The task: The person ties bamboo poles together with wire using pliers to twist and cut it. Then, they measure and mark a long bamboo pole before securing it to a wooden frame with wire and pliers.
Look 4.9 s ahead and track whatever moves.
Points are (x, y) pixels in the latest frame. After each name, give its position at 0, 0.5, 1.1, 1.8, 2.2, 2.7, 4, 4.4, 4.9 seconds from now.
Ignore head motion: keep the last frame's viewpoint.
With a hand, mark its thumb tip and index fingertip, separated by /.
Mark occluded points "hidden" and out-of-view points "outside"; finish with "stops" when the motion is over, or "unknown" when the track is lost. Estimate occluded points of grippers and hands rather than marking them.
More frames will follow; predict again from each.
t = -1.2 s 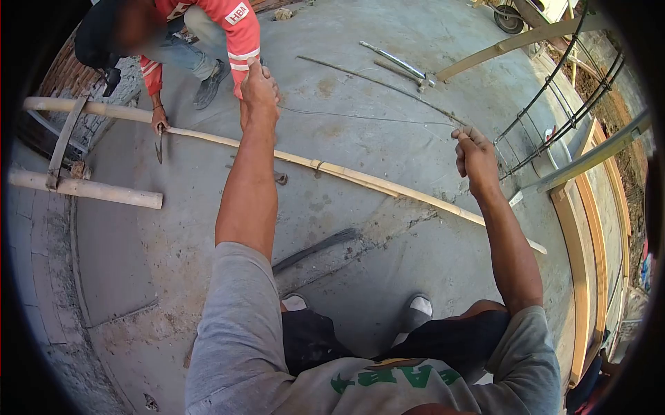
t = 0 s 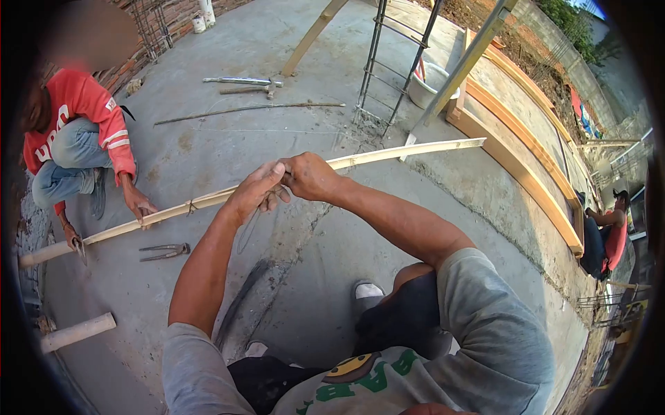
thin metal tie wire: (253, 220) (237, 228) (246, 216) (235, 219) (237, 220) (240, 221) (243, 207) (267, 173) (269, 168)
left hand: (280, 162)/(290, 172) (279, 191)/(282, 195) (278, 175)/(284, 188) (267, 171)/(274, 182) (268, 172)/(276, 183) (273, 178)/(275, 190) (270, 185)/(276, 186) (259, 196)/(260, 198) (257, 185)/(262, 192)
right hand: (285, 176)/(283, 173) (282, 184)/(290, 183) (275, 163)/(294, 176) (282, 175)/(270, 159) (283, 170)/(278, 170) (282, 175)/(283, 178) (292, 172)/(292, 170) (301, 154)/(306, 155) (297, 157)/(290, 155)

